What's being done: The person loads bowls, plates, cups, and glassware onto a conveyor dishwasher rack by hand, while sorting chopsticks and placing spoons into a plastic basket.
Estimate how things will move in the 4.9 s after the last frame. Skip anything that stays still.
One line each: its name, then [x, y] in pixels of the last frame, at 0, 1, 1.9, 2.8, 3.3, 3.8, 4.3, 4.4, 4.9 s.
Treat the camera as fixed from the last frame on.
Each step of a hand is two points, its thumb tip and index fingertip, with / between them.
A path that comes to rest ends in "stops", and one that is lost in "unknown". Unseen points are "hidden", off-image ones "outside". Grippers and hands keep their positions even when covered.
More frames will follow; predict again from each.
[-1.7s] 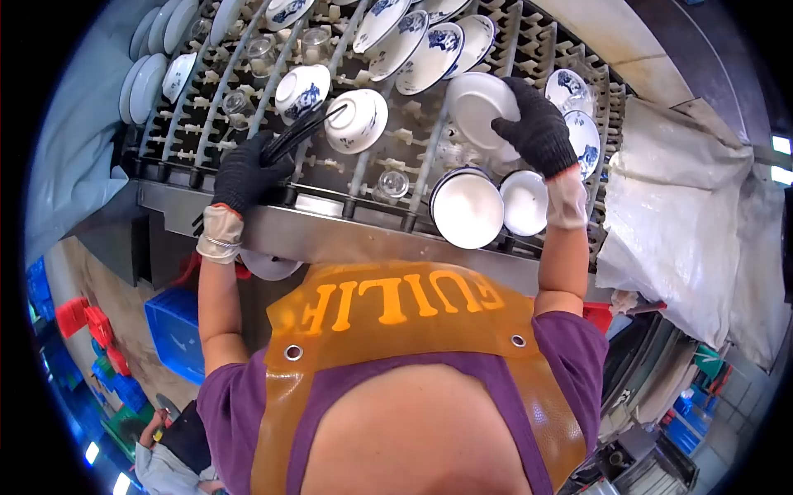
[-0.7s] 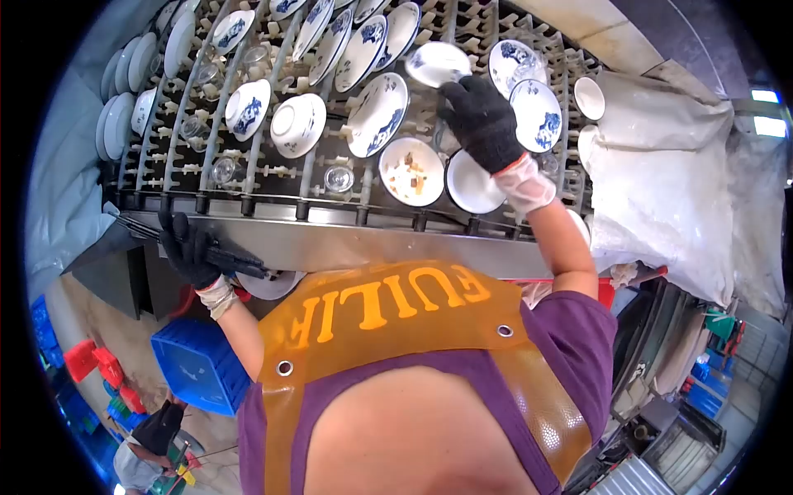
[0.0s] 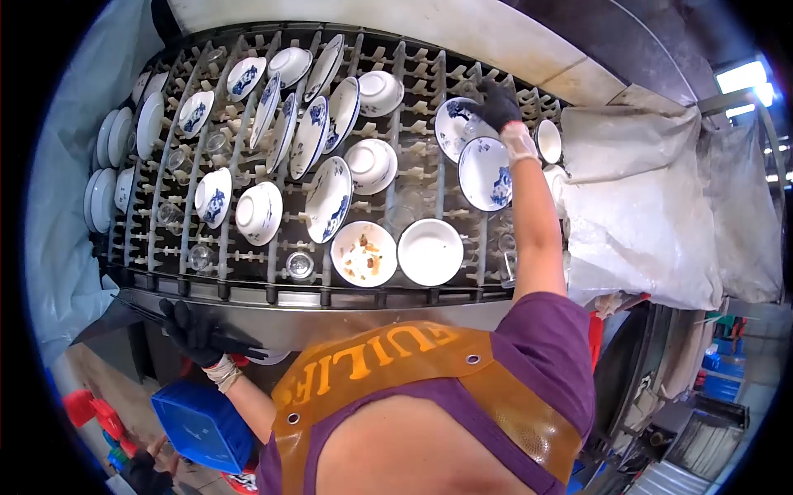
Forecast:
bundle of black chopsticks: [198, 329] [398, 202] [221, 387] [249, 389] [333, 313] [355, 276] [430, 206] [431, 208] [432, 251]
white bowl with food scraps: [364, 254] [364, 254] [364, 254] [364, 254] [364, 254] [389, 277] [441, 235] [449, 234] [442, 236]
blue-patterned white bowl: [430, 252] [430, 252] [430, 252] [477, 178] [469, 189] [467, 180] stops
clear plastic wrapper: [471, 124] [418, 135] [180, 347] [234, 372] hidden hidden hidden hidden hidden
blue-rimmed patterned plate: [487, 173] [487, 173] [468, 117] [470, 115] [470, 115] [470, 115] [456, 111] [458, 124] [458, 124]
clear drinking glass: hidden hidden [405, 212] [405, 212] [405, 212] [424, 177] [418, 163] stops
left hand: [168, 324]/[164, 300] [430, 193]/[425, 178] [183, 381]/[199, 385] [228, 376]/[229, 379] [346, 323]/[335, 298] [379, 286]/[370, 278] [452, 212]/[444, 198] [452, 208]/[447, 193] [455, 259]/[448, 254]
right hand: [465, 104]/[480, 88] [455, 113]/[454, 106] [451, 188]/[449, 162] [500, 218]/[485, 207] [480, 206]/[473, 198] [432, 191]/[435, 175] [457, 73]/[462, 59] [460, 91]/[458, 76] [529, 134]/[526, 120]

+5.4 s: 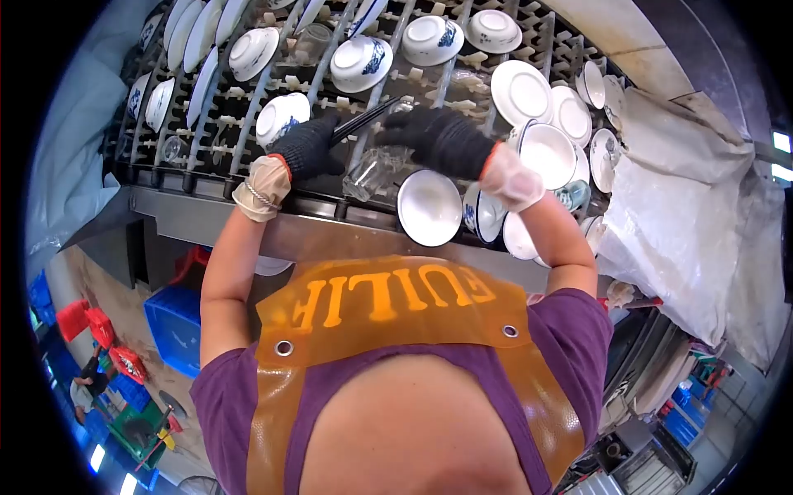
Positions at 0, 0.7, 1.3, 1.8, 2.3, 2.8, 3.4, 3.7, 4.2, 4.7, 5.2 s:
bundle of black chopsticks: [341, 130] [329, 131] [326, 123] [327, 139] [383, 158] [364, 117] [458, 113] [447, 128] [431, 225] [408, 136] [451, 236]
white patterned plate: [522, 93] [522, 93] [526, 92] [537, 48] stops
white patterned plate: [569, 116] [569, 116] [569, 116] [569, 116] [569, 116] [569, 116] [567, 117] [571, 88] [561, 78] stops
small white bowl: [592, 84] [592, 84] [592, 84] [592, 84] [577, 83] [589, 75] [564, 79] stops
blue-rimmed white bowl: [544, 156] [544, 156] [544, 156] [544, 158] [526, 147] [526, 147] [526, 147] [526, 147] [546, 129] [519, 139] [519, 139]
blue-rimmed white bowl: [430, 208] [430, 208] [430, 208] [430, 208] [430, 208] [430, 208] [430, 208] [430, 208] [416, 205] [423, 171] [446, 181]
clear drinking glass: hidden [459, 133] [470, 100] stops
clear drinking glass: hidden hidden hidden hidden [483, 214] [483, 214] [483, 214] [483, 214] [483, 214] [484, 214] [558, 123]
left hand: [338, 167]/[338, 128] [326, 165]/[321, 127] [341, 146]/[318, 125] [354, 168]/[337, 156] [388, 190]/[373, 152] [389, 166]/[373, 127] [467, 141]/[444, 122] [451, 168]/[438, 144] [413, 246]/[419, 223] [419, 161]/[407, 145] [462, 243]/[466, 226]
right hand: [419, 151]/[383, 139] [455, 144]/[460, 106] [540, 91]/[537, 63] [544, 132]/[543, 111] [608, 87]/[612, 77] [587, 83]/[599, 70] [578, 123]/[583, 101] [587, 97]/[583, 88] [566, 146]/[566, 134] [483, 237]/[473, 201] [564, 119]/[572, 115]

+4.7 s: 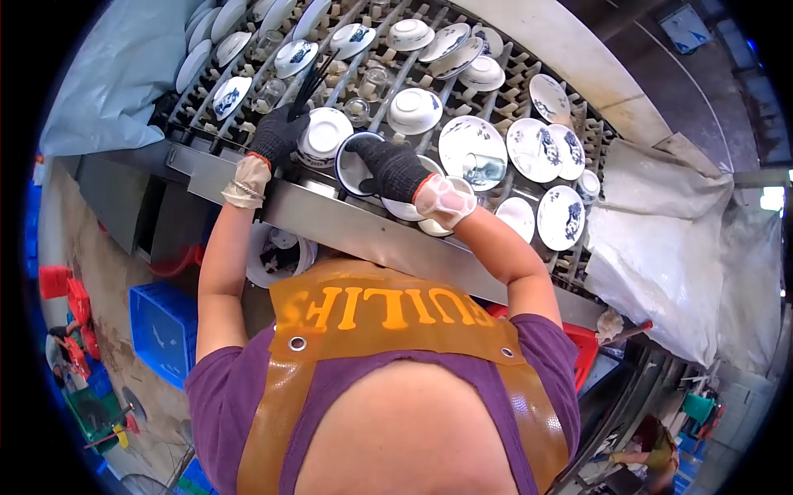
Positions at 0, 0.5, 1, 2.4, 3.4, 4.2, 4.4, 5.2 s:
bundle of black chopsticks: [304, 97] [327, 181] [344, 109] [405, 101] [387, 148] [417, 144] [447, 147] [473, 206]
blue-rimmed white bowl: [362, 163] [364, 161] [353, 146] [445, 131] stops
white ceramic bowl: [410, 189] [410, 189] [410, 189] [410, 189] [410, 189] [418, 185] [427, 180] [431, 178]
blue-patterned deep plate: [472, 152] [472, 152] [523, 111] [512, 81] [512, 81] [512, 81] [512, 81] hidden
clear drinking glass: [364, 167] [464, 101] [465, 103] hidden hidden hidden hidden hidden
blue-rimmed patterned plate: [534, 150] [534, 150] [534, 150] [534, 150] [536, 153] [533, 158] [561, 160] [554, 143]
left hand: [308, 114]/[306, 108] [337, 190]/[343, 174] [335, 136]/[342, 131] [386, 126]/[392, 111] [378, 172]/[377, 143] [423, 157]/[417, 159] [449, 166]/[444, 156] [468, 226]/[462, 181]
right hand: [361, 188]/[349, 149] [463, 91]/[480, 94] [535, 91]/[547, 86] [479, 105]/[486, 100] [486, 157]/[487, 147] [554, 166]/[555, 158] [567, 167]/[577, 156] [567, 151]/[569, 147]

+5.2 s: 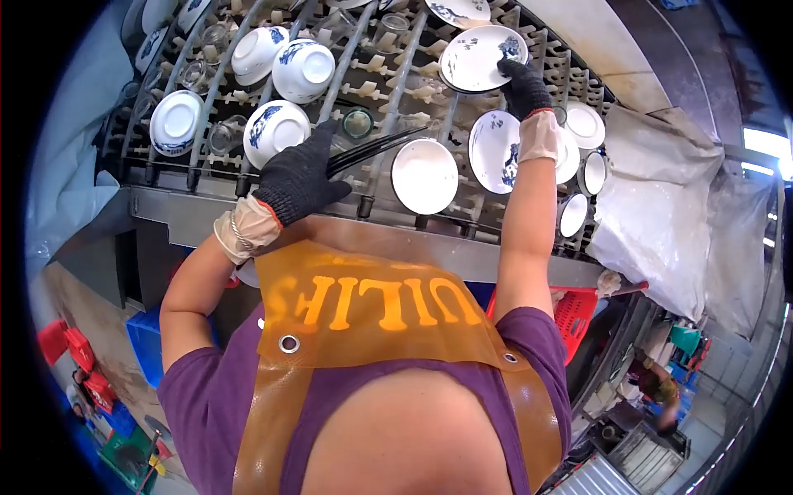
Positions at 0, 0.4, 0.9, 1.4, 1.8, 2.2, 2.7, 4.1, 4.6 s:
bundle of black chopsticks: [347, 157] [345, 54] [351, 42] [380, 63] [415, 92] [414, 103] [442, 12] [389, 129] [227, 272]
blue-rimmed patterned plate: [482, 57] [441, 58] stops
blue-rimmed patterned plate: [486, 64] [460, 67] [460, 83] stops
large blue-patterned plate: [497, 151] [497, 151] [497, 151] [497, 151] [497, 151] [489, 151] [469, 131] stops
blue-patterned white bowl: [425, 176] [425, 176] [418, 161] [414, 166] stops
crumpled beige napkin: [483, 32] [483, 32] [483, 32] [483, 32] [483, 32] [483, 32] [485, 28] [417, 125] [270, 260]
small blue-patterned plate: hidden hidden [561, 154] [561, 154] [561, 154] [561, 154] [561, 154] [562, 153] [543, 50]
left hand: [343, 187]/[329, 127] [346, 93]/[343, 51] [367, 68]/[360, 28] [365, 87]/[368, 58] [421, 140]/[433, 80] [401, 128]/[418, 97] [448, 7]/[445, 3] [412, 119]/[408, 111] [261, 270]/[253, 255]
right hand: [497, 63]/[502, 59] [481, 46]/[488, 46] [443, 178]/[447, 171] [415, 129]/[425, 114] [470, 112]/[469, 99] [508, 120]/[511, 114] [500, 31]/[506, 20] [568, 153]/[580, 133] [566, 70]/[563, 55]

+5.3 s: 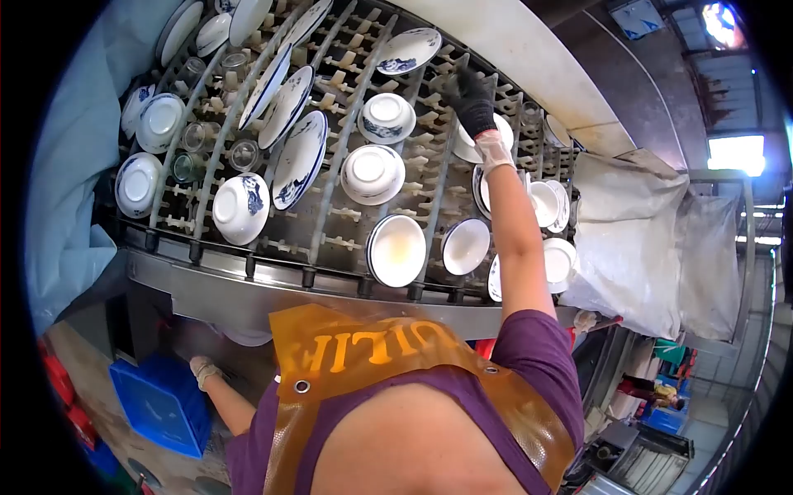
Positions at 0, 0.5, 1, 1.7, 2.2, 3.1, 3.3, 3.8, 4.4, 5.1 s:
bundle of black chopsticks: [127, 303] [141, 299] [169, 297] [195, 298] [231, 292] [322, 276] [356, 256] [393, 273] [420, 287] [428, 271]
small blue-patterned plate: [483, 139] [491, 91] [447, 67] [447, 67] [447, 67] hidden hidden hidden hidden hidden
small patterned bowl: hidden [500, 191] [499, 192] [479, 102] stops
small blue-patterned plate: [493, 192] [493, 192] [493, 192] [503, 184] [509, 134] stops
blue-patterned white bowl: [466, 246] [466, 246] [466, 246] [466, 246] [466, 246] [469, 230] [459, 204] stops
blue-rimmed stained bowl: [396, 250] [396, 250] [396, 250] [396, 250] [396, 250] [396, 250] [396, 250] [400, 251] [417, 265] [400, 251]
left hand: [183, 328]/[173, 322] [148, 288]/[136, 283] [178, 288]/[166, 283] [202, 291]/[191, 281] unknown
right hand: [445, 93]/[464, 68] [498, 99]/[501, 80] [492, 177]/[489, 157] [515, 158]/[520, 147] [466, 218]/[465, 183] [488, 229]/[487, 216] [459, 269]/[457, 256] [428, 268]/[415, 259] [431, 286]/[422, 281] [414, 257]/[410, 231]

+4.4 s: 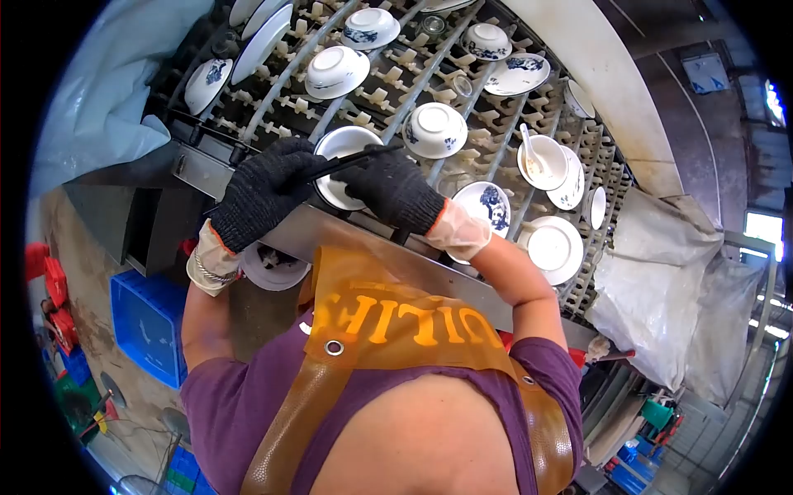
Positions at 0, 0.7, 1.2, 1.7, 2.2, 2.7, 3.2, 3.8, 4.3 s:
bundle of black chopsticks: [322, 170] [347, 163] [363, 190] [333, 87] [473, 97] [444, 63] [443, 123] [440, 197] [453, 205]
blue-rimmed stained bowl: [349, 167] [342, 155] [354, 160] [337, 144] [353, 131] stops
small white bowl: hidden hidden [390, 106] [335, 70] stops
small blue-patterned bowl: [543, 162] [543, 162] [543, 162] [548, 163] [490, 124] stops
white ceramic spoon: [529, 151] [529, 151] [529, 151] [522, 141] [550, 138] [586, 194] [479, 200] [576, 160] hidden
blue-rimmed patterned plate: [478, 218] [478, 218] [478, 218] [478, 218] [478, 218] [536, 192] [522, 155] stops
blue-patterned plate: [567, 181] [567, 181] [567, 181] [567, 181] [567, 181] [567, 181] [567, 181] [548, 175] [540, 169]
left hand: [304, 186]/[318, 159] [332, 196]/[336, 159] [344, 212]/[349, 179] [336, 116]/[334, 104] [457, 114]/[470, 90] [447, 83]/[450, 52] [411, 53]/[422, 19] [448, 221]/[464, 195] [450, 230]/[464, 198]
right hand: [356, 193]/[345, 182] [352, 160]/[354, 129] [419, 102]/[423, 86] [509, 158]/[533, 128] [527, 137]/[534, 133] [564, 190]/[565, 185] [476, 202]/[475, 191] [564, 166]/[573, 156] [578, 108]/[584, 105]

